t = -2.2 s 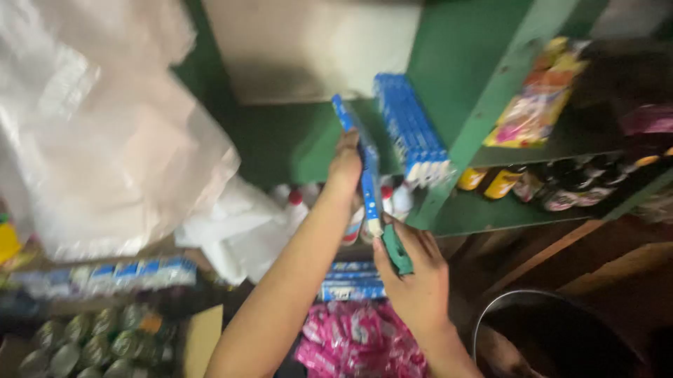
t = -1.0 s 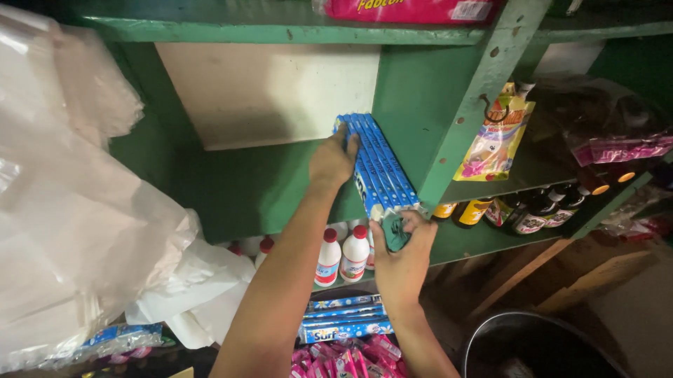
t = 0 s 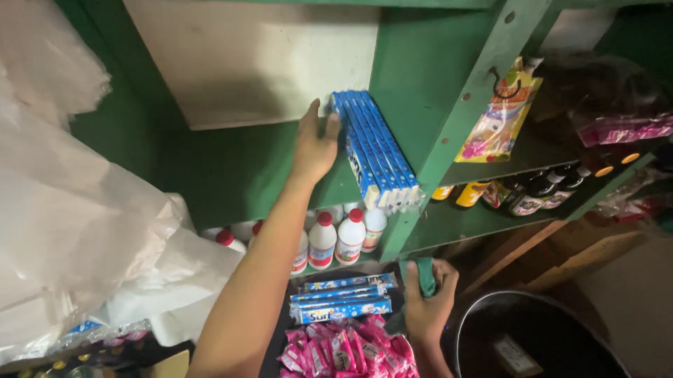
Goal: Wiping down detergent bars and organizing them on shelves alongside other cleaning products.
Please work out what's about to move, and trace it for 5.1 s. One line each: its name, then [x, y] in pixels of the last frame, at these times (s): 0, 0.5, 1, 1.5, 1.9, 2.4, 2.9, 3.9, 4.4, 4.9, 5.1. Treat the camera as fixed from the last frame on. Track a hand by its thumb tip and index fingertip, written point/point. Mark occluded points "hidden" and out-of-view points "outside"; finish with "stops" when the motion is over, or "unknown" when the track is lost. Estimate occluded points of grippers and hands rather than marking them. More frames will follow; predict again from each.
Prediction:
green cloth: [423, 275] [403, 339] [417, 358] [425, 367] [409, 286] [324, 336] [323, 347] [324, 368] outside [355, 277] [337, 329]
long blue detergent bar: [343, 310] [343, 310] [349, 279] [350, 278] [352, 306] [337, 303] [337, 309] [353, 316] [349, 321] [357, 350] [347, 323]
left hand: [335, 119]/[317, 104] [322, 332]/[335, 312] [326, 299]/[334, 287] [330, 300]/[331, 293] outside/[334, 337] [345, 349]/[333, 338] [322, 341]/[341, 341] [337, 320]/[345, 291] [334, 314]/[346, 290] [347, 351]/[338, 310] [331, 370]/[335, 345]
right hand: [411, 270]/[429, 265] [413, 308]/[400, 317] [413, 339]/[411, 347] [432, 345]/[422, 353] [405, 298]/[406, 289] [339, 343]/[320, 318] [335, 351]/[318, 328] [335, 354]/[334, 351] outside/[316, 365] [363, 288]/[356, 268] [346, 336]/[333, 316]

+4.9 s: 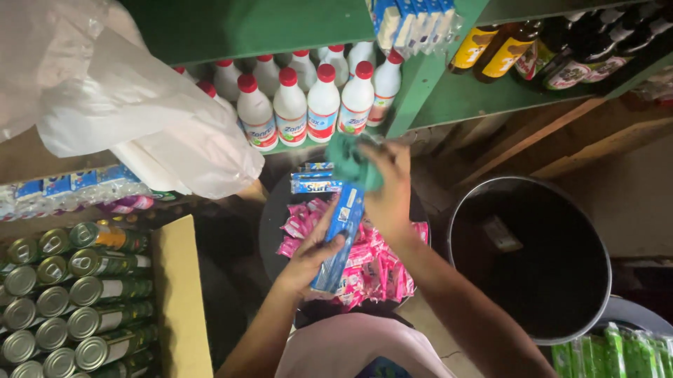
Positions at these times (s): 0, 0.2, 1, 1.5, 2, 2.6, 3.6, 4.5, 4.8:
green cloth: [353, 160] [328, 212] [403, 158] [374, 254] [389, 295] [395, 195] [378, 82] [398, 198] [384, 186]
long blue detergent bar: [344, 223] [340, 198] [356, 221] [346, 205] [330, 200] [367, 75] outside [362, 55] [362, 55]
long blue detergent bar: [321, 186] [321, 186] [321, 186] [321, 186] [321, 186] [321, 186] [321, 186] [321, 186] [340, 174]
left hand: [337, 235]/[332, 198] [320, 252]/[326, 230] [332, 271]/[338, 228] [331, 260]/[314, 199] [346, 247]/[343, 187] [373, 71]/[379, 37] outside [297, 204]/[297, 193] [311, 194]/[297, 182]
right hand: [361, 175]/[355, 147] [338, 221]/[324, 197] [398, 166]/[401, 153] [364, 229]/[363, 236] [367, 316]/[368, 251] [375, 193]/[389, 145] [364, 102]/[394, 59] [384, 197]/[390, 190] [374, 192]/[382, 185]

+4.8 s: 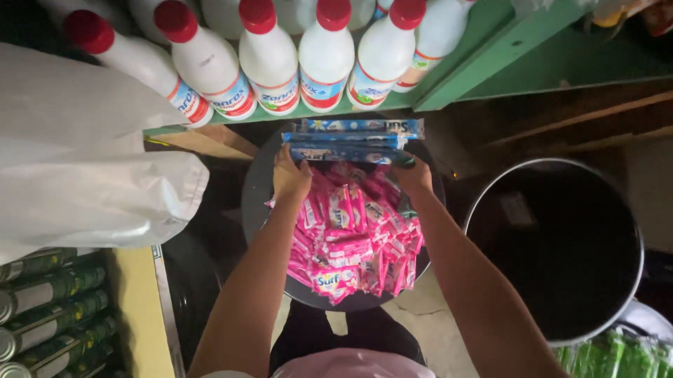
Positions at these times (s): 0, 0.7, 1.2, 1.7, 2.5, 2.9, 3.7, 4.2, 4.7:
green cloth: [402, 162] [387, 264] [433, 229] [334, 247] outside [310, 349] outside [478, 223] [449, 355]
long blue detergent bar: [345, 155] outside hidden hidden hidden hidden hidden outside hidden
left hand: [305, 165]/[288, 146] [258, 359]/[285, 304] [254, 311]/[291, 305] [289, 288]/[326, 281] [280, 246]/[304, 225] [285, 281]/[303, 229] [216, 264]/[301, 228] outside outside/[313, 344]
right hand: [388, 168]/[399, 159] [383, 230]/[373, 238] [421, 230]/[427, 218] [325, 254]/[356, 225] outside/[232, 337] [314, 357]/[300, 335] outside [496, 216]/[491, 198] [420, 328]/[420, 322]

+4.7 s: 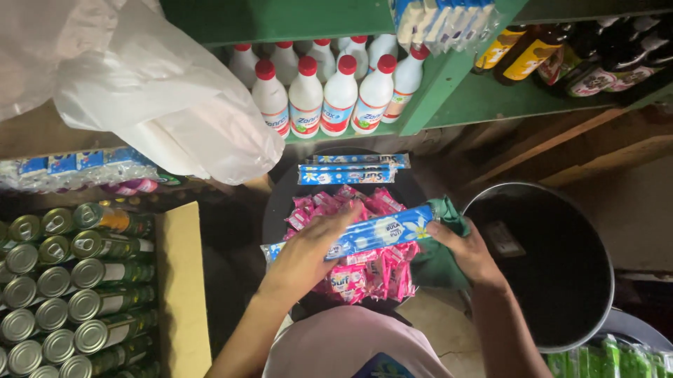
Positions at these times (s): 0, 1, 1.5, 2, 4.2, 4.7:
green cloth: [442, 242] [385, 261] [403, 204] [414, 150] [386, 86] [382, 83]
long blue detergent bar: [355, 237] [311, 128] [384, 84] [401, 28] outside outside
left hand: [347, 259]/[361, 207] [335, 223]/[319, 164] [372, 140]/[376, 105] [383, 57]/outside [70, 39]/outside unknown
right hand: [421, 226]/[421, 227] [358, 291]/[370, 220] [379, 205]/[401, 145] [391, 151]/[419, 99] [380, 99]/[391, 24] [376, 99]/[387, 25]

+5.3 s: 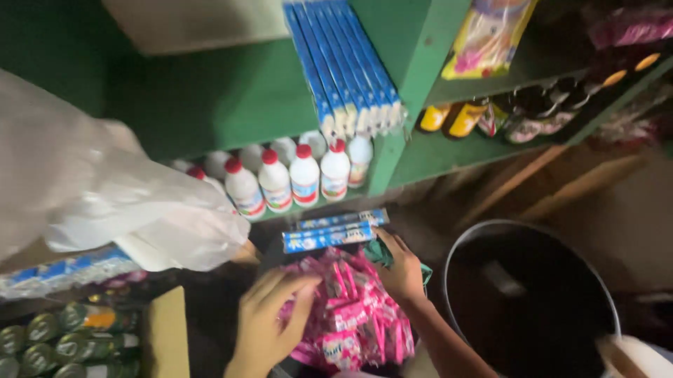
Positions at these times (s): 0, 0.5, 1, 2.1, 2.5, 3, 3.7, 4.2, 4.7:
green cloth: [379, 253] [370, 269] [385, 259] [408, 203] [365, 218] [358, 233] [370, 303] [393, 282] [386, 262]
long blue detergent bar: [329, 238] [329, 238] [358, 212] [389, 232] [386, 247] [350, 260] [367, 249] [390, 235] [388, 234]
left hand: [310, 292]/[317, 282] [347, 274]/[345, 253] [331, 249]/[336, 230] [356, 251]/[348, 243] [347, 252]/[357, 256] [338, 265]/[341, 260] [354, 266]/[351, 249] [364, 265]/[386, 266] [352, 261]/[363, 251]
right hand: [378, 262]/[375, 228] [367, 281]/[369, 259] [376, 271]/[384, 253] [405, 212]/[412, 205] [373, 225]/[380, 200] [357, 238]/[374, 209] [370, 311]/[364, 271] [390, 311]/[368, 280] [377, 273]/[377, 240]

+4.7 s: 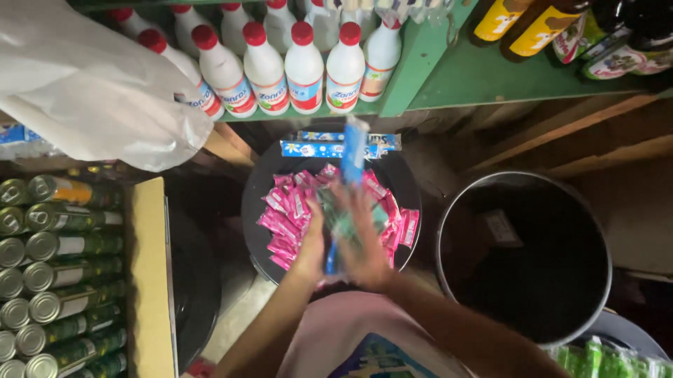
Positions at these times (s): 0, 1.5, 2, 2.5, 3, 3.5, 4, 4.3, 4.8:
green cloth: [345, 215] [391, 228] [494, 335] [303, 131] [319, 5] [400, 149] [378, 153] [395, 158] [386, 229]
long blue detergent bar: [348, 184] [337, 211] [319, 228] outside outside outside hidden hidden hidden
long blue detergent bar: [328, 150] [328, 150] [328, 150] [328, 150] [328, 150] [328, 150] [326, 146] [339, 153] [337, 289]
left hand: [312, 203]/[333, 194] [297, 248]/[302, 201] [274, 119]/[302, 72] outside outside [236, 93]/[264, 87] [286, 148]/[265, 134] [302, 151]/[293, 146] [319, 252]/[347, 268]
right hand: [332, 226]/[339, 187] [395, 193]/[400, 190] [440, 348]/[470, 303] [275, 123]/[297, 91] outside [384, 150]/[397, 146] [363, 156]/[376, 150] [380, 161]/[388, 164] [365, 230]/[366, 228]

